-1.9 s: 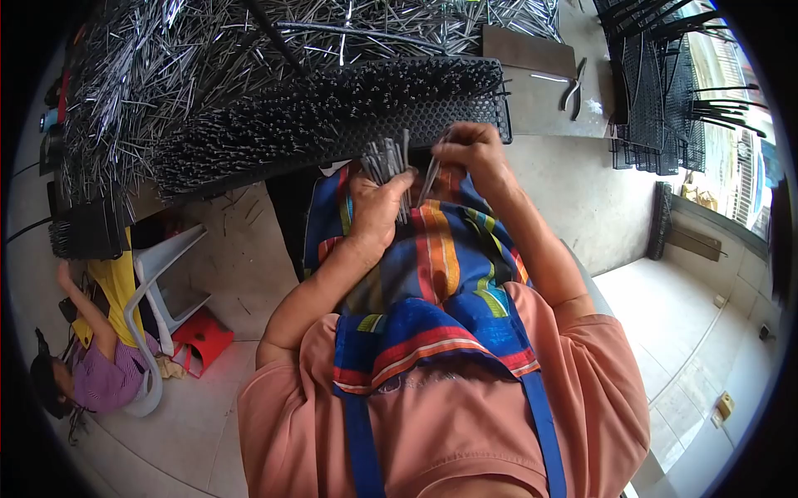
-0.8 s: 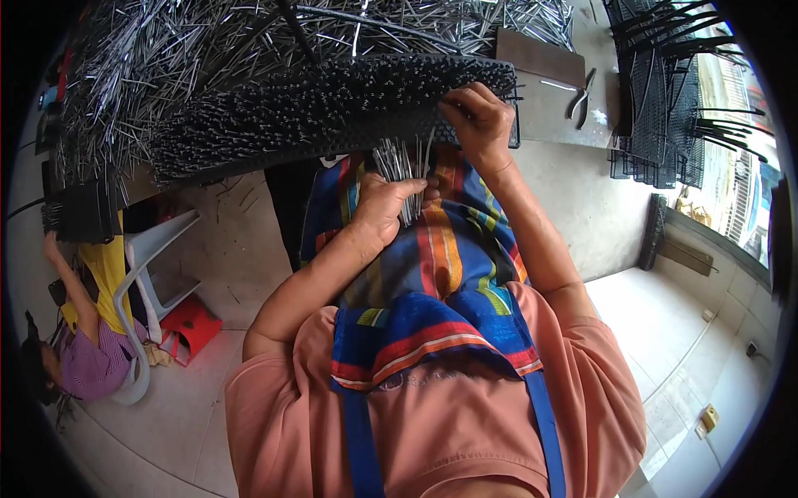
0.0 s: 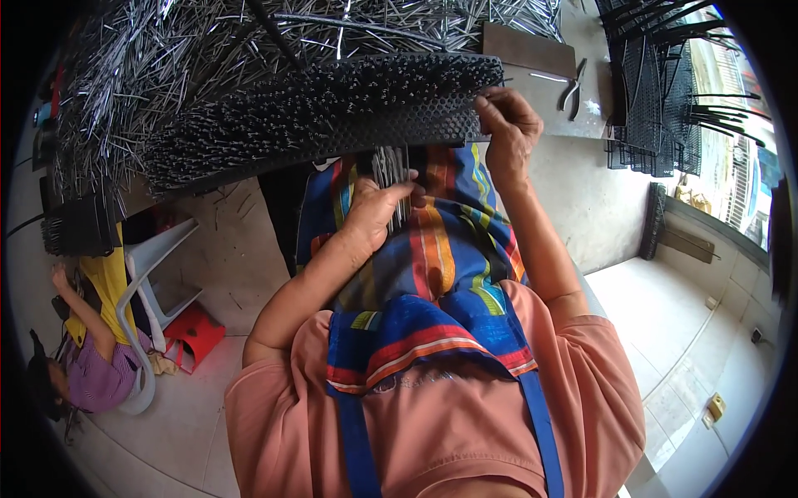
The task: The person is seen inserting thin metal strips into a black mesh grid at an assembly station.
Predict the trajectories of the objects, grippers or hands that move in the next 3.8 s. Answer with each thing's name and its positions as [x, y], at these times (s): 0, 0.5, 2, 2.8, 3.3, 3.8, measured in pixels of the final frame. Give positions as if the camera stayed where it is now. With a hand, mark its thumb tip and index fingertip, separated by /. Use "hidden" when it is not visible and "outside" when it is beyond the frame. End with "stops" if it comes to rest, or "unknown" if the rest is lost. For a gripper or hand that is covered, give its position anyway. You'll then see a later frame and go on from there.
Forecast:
bundle of thin metal strips: [393, 172] [393, 175] [380, 169] [388, 176] [394, 167] [403, 154]
left hand: [411, 187]/[415, 173] [410, 189]/[414, 173] [405, 180]/[405, 164] [407, 190]/[410, 172] [416, 182]/[417, 162] [426, 169]/[427, 153]
right hand: [478, 101]/[481, 100] [456, 96]/[459, 88] [430, 106]/[433, 97] [457, 111]/[457, 111] [455, 97]/[460, 91] [446, 107]/[443, 88]

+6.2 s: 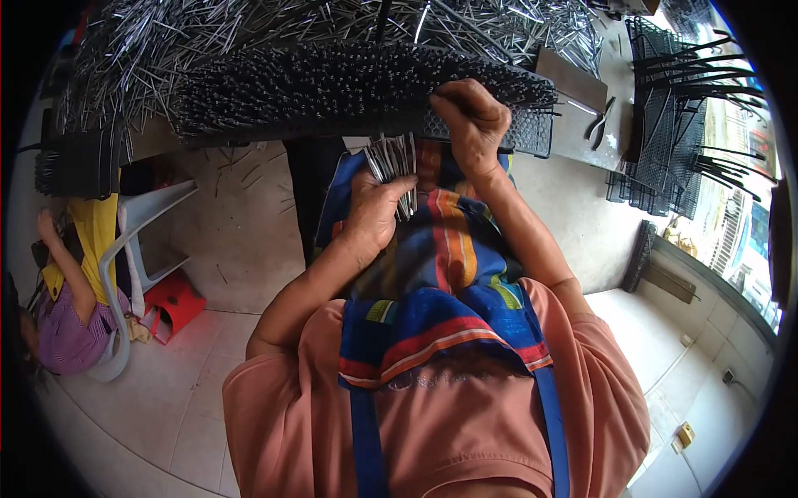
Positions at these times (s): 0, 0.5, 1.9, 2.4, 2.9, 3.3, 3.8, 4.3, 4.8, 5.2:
bundle of thin metal strips: [394, 163] [393, 157] [400, 161] [404, 158] [408, 170] [416, 156] [416, 156] [415, 165] [422, 164] [422, 165]
left hand: [414, 176]/[418, 157] [413, 173]/[417, 152] [422, 169]/[423, 158] [430, 172]/[432, 155] [427, 186]/[433, 171] [431, 168]/[436, 151] [435, 169]/[432, 148] [432, 173]/[438, 162] [437, 179]/[444, 168] [438, 183]/[442, 158]
right hand: [435, 98]/[439, 94] [426, 105]/[428, 98] [439, 102]/[440, 93] [433, 150]/[435, 149] [470, 109]/[476, 103] [464, 107]/[470, 101] [457, 108]/[460, 101] [474, 127]/[477, 128] [480, 113]/[484, 106] [462, 154]/[463, 140]

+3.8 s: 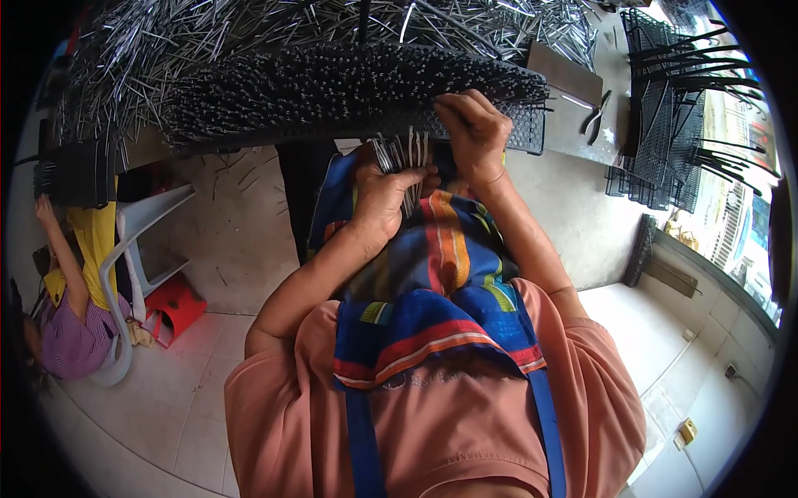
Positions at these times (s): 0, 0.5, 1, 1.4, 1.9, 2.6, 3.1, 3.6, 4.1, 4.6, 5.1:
bundle of thin metal strips: [404, 157] [403, 166] [410, 165] [410, 166] [414, 159] [415, 166] [418, 169] [411, 166] [410, 167] [396, 174] [384, 167]
left hand: [423, 170]/[420, 149] [421, 174]/[427, 162] [426, 180]/[433, 168] [427, 183]/[430, 158] [429, 176]/[432, 153] [430, 174]/[435, 159] [427, 185]/[434, 173] [426, 178]/[429, 160] [428, 175]/[430, 157] [405, 190]/[413, 176] [402, 182]/[405, 158]
right hand: [443, 108]/[446, 100] [461, 126]/[464, 127] [466, 111]/[470, 104] [450, 153]/[449, 140] [457, 109]/[461, 98] [486, 122]/[492, 120] [479, 112]/[483, 106] [451, 117]/[454, 105] [437, 145]/[442, 145] [432, 108]/[431, 101] [423, 108]/[422, 100]

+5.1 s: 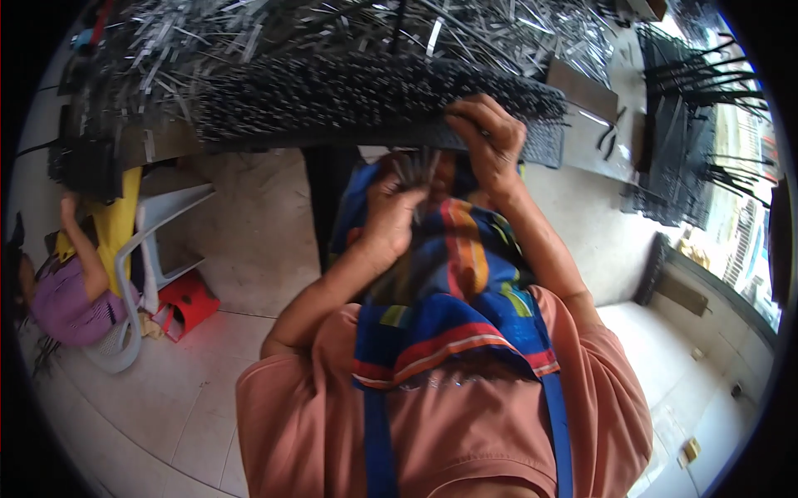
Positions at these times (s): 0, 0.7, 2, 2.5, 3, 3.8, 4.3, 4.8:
bundle of thin metal strips: [414, 174] [410, 175] [429, 169] [426, 178] [435, 170] [421, 168] [438, 171] [435, 173]
left hand: [431, 190]/[434, 168] [428, 187]/[430, 174] [444, 180]/[450, 165] [434, 193]/[443, 181] [445, 174]/[452, 166] [431, 185]/[438, 169] [447, 183]/[459, 180] [441, 187]/[452, 174]
right hand: [455, 120]/[455, 113] [446, 171]/[446, 155] [449, 161]/[454, 161] [482, 123]/[485, 119] [467, 125]/[469, 118] [451, 127]/[458, 122] [461, 161]/[464, 163] [481, 127]/[487, 121]

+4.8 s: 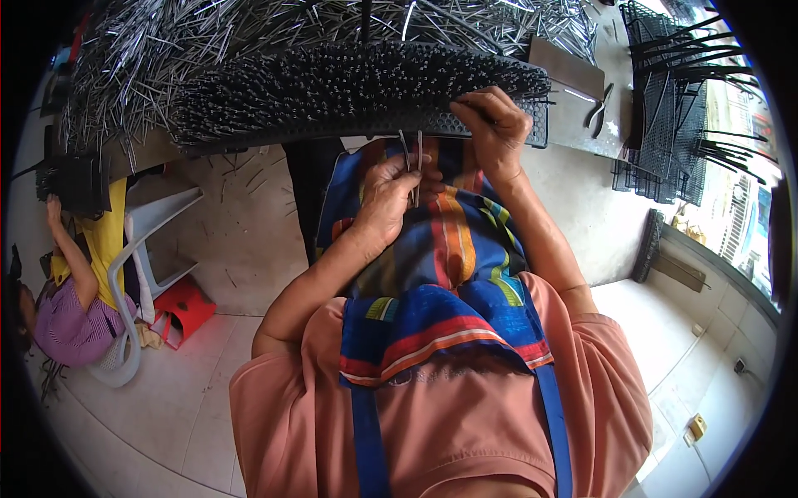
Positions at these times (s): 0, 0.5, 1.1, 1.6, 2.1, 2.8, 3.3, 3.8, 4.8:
left hand: [420, 173]/[430, 159] [427, 163]/[438, 150] [449, 180]/[453, 178] [456, 192]/[464, 185] [203, 10]/outside [167, 2]/outside outside [150, 3]/[146, 1] outside
right hand: [457, 108]/[462, 101] [447, 110]/[451, 104] [482, 104]/[486, 100] [476, 116]/[477, 107] [482, 123]/[476, 84] [476, 172]/[477, 142] [471, 168]/[471, 148] [487, 166]/[484, 155] outside

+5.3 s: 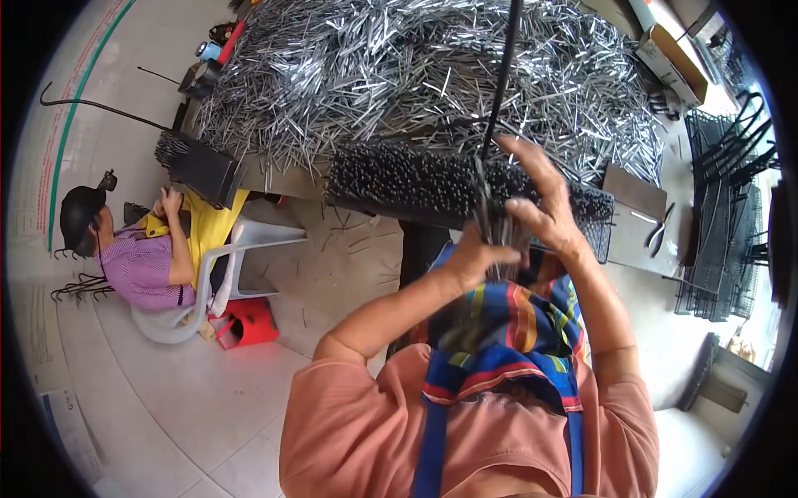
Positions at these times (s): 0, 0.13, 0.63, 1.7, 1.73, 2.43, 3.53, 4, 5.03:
bundle of thin metal strips: [497, 228] [512, 285] [510, 252] [486, 265] [483, 264] [476, 259] stops
left hand: [514, 257]/[522, 228] [516, 312]/[533, 288] [517, 272]/[523, 251] [500, 288]/[504, 263] [499, 286]/[502, 260] [489, 282]/[491, 261] [498, 284]/[502, 261] [494, 277]/[496, 263] [495, 278]/[498, 265]
right hand: [511, 210]/[509, 153] [509, 261]/[494, 240] [536, 257]/[531, 264] [533, 235]/[536, 229] [530, 232]/[532, 225] [505, 219]/[506, 213] [508, 251]/[511, 249] [528, 225]/[531, 220] [520, 220]/[526, 217]

